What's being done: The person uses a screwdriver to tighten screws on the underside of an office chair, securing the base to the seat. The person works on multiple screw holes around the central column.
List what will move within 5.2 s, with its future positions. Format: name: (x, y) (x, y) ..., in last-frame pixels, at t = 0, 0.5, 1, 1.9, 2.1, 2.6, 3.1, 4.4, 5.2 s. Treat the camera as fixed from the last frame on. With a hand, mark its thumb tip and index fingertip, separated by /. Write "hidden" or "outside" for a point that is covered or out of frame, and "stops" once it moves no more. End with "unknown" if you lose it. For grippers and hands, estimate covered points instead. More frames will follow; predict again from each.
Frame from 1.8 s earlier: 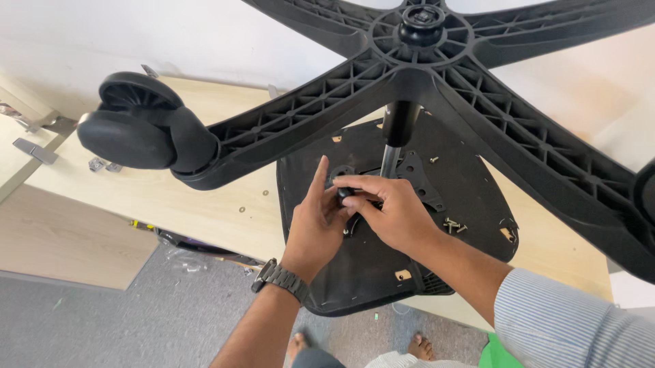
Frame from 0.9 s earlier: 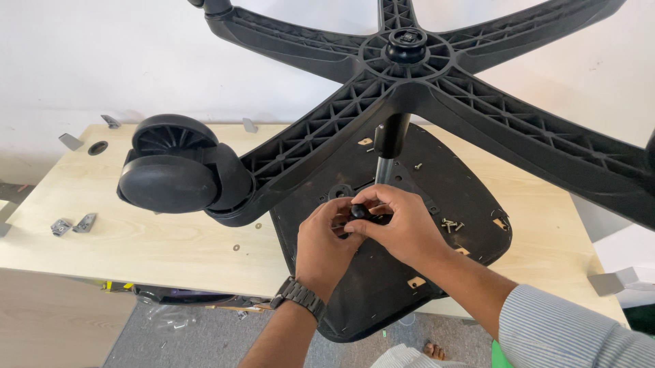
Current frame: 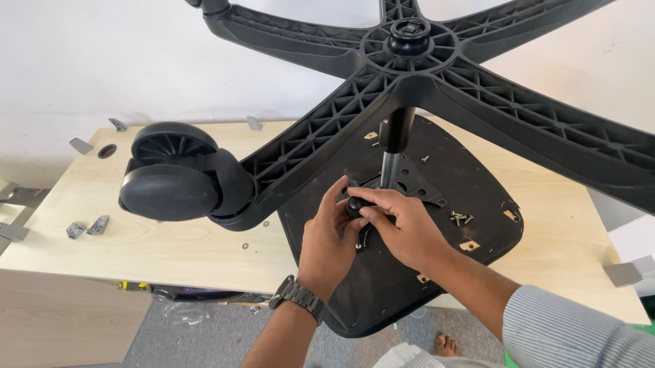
left hand: (362, 219)/(344, 176) (361, 222)/(348, 181) (367, 223)/(354, 186) (374, 222)/(354, 180) (368, 222)/(360, 192) (370, 221)/(357, 183) (368, 218)/(351, 181) (364, 219)/(339, 178) (363, 225)/(354, 191)
right hand: (363, 213)/(352, 192) (357, 216)/(353, 186) (360, 221)/(361, 197) (357, 216)/(358, 198) (357, 223)/(359, 200) (351, 224)/(360, 202) (357, 214)/(354, 193) (355, 214)/(352, 194) (350, 223)/(368, 206)

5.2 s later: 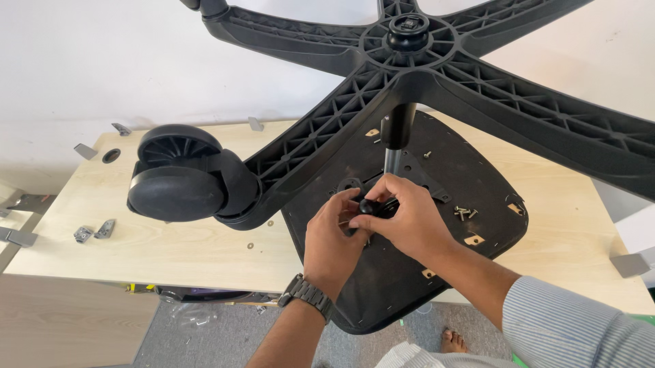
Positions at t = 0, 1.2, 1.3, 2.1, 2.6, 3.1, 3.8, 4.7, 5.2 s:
left hand: (366, 225)/(356, 191) (378, 233)/(355, 186) (372, 228)/(353, 188) (372, 225)/(353, 184) (366, 227)/(356, 190) (382, 226)/(362, 189) (381, 219)/(365, 191) (370, 224)/(345, 180) (375, 224)/(362, 191)
right hand: (353, 224)/(370, 206) (355, 224)/(352, 205) (354, 229)/(350, 207) (359, 217)/(356, 193) (355, 226)/(367, 208) (360, 219)/(365, 195) (364, 223)/(373, 199) (361, 218)/(355, 189) (358, 220)/(361, 197)

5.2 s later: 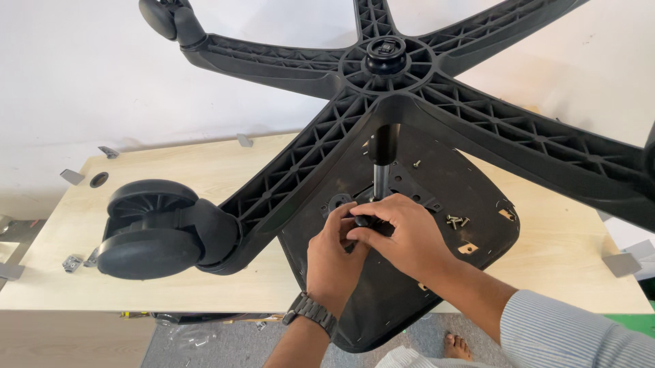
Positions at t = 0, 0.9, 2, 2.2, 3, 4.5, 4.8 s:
left hand: (369, 235)/(355, 203) (372, 235)/(352, 194) (364, 234)/(344, 202) (362, 234)/(343, 195) (372, 244)/(351, 207) (367, 235)/(345, 204) (372, 238)/(346, 205)
right hand: (352, 234)/(353, 210) (361, 231)/(353, 211) (347, 234)/(344, 199) (346, 228)/(342, 212) (346, 236)/(350, 216) (357, 239)/(348, 213) (356, 238)/(360, 214)

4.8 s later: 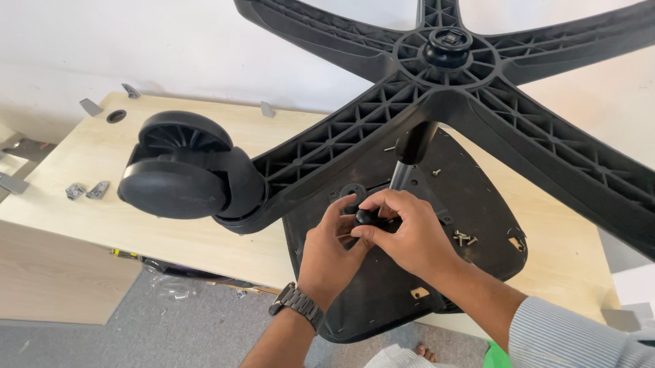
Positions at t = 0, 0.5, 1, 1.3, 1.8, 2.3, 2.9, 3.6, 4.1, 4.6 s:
black-handled screwdriver: (363, 218) (364, 209) (366, 213) (362, 207) (362, 209) (361, 212) (384, 203) (461, 251) (463, 259) (456, 254)
left hand: (373, 236)/(354, 197) (372, 224)/(349, 193) (377, 228)/(348, 186) (374, 225)/(352, 194) (372, 222)/(354, 192) (372, 223)/(352, 188) (375, 269)/(360, 243) (377, 280)/(355, 245) (376, 277)/(354, 243) (372, 286)/(350, 258)
right hand: (358, 232)/(367, 209) (361, 220)/(356, 198) (367, 216)/(354, 198) (354, 222)/(355, 201) (371, 210)/(357, 188) (357, 225)/(356, 197) (380, 198)/(374, 177) (440, 198)/(428, 205) (426, 250)/(425, 230) (416, 248)/(424, 233)

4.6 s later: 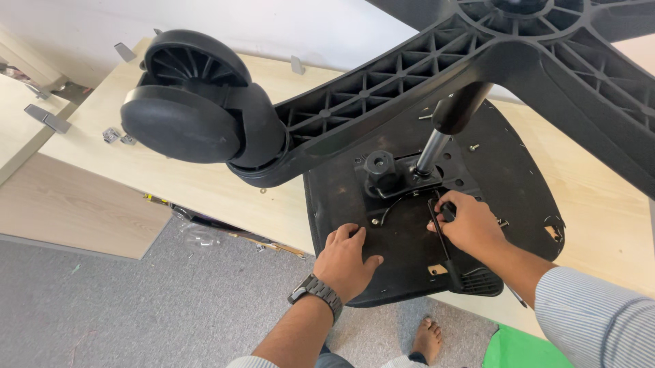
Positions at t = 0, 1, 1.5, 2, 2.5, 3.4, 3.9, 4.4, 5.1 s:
black-handled screwdriver: (473, 239) (487, 254) (483, 272) (486, 291) (482, 296) (493, 290) (494, 291) (473, 238) (468, 237)
small metal screw: (428, 220) (430, 214) (435, 235) (435, 242) (429, 251) hidden hidden (423, 257) (421, 257)
left hand: (379, 261)/(360, 230) (320, 264)/(319, 240) (352, 261)/(353, 243) (420, 259)/(419, 239) (430, 263)/(433, 247) (419, 258)/(422, 251) (422, 261)/(429, 255) stops
right hand: (430, 228)/(442, 214) (433, 221)/(438, 211) (435, 228)/(439, 219) (438, 248)/(443, 242) (428, 257)/(442, 254) (444, 247)/(446, 242) (440, 246)/(442, 243) (471, 202)/(461, 187) (465, 230)/(472, 211)

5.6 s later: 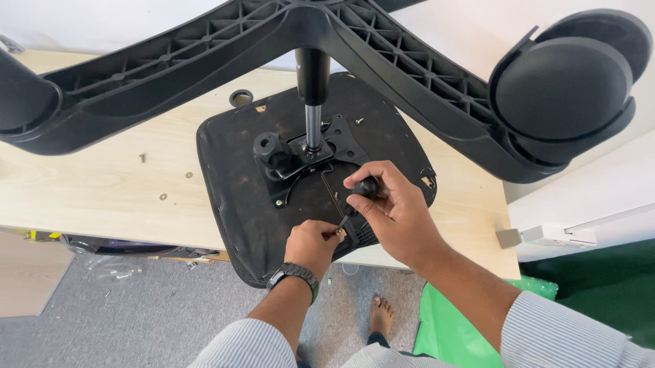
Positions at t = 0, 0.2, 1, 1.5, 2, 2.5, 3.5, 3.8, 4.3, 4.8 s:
black-handled screwdriver: (355, 204) (357, 205) (355, 204) (351, 202) (348, 201) (347, 204) (338, 209) (341, 206) (352, 200) (353, 195)
left hand: (341, 237)/(340, 231) (341, 237)/(341, 231) (341, 238)/(342, 232) (341, 237)/(342, 231) (340, 237)/(341, 230) (340, 237)/(341, 233) (344, 236)/(341, 237) (338, 232)/(341, 231) (330, 182)/(344, 177) (356, 190)/(354, 179)
right hand: (352, 201)/(354, 182) (351, 203)/(354, 184) (347, 207)/(348, 187) (341, 208)/(336, 182) (341, 210)/(332, 184) (341, 215)/(332, 188) (338, 220)/(326, 193) (337, 221)/(329, 195) (347, 209)/(344, 179) (358, 203)/(358, 154)

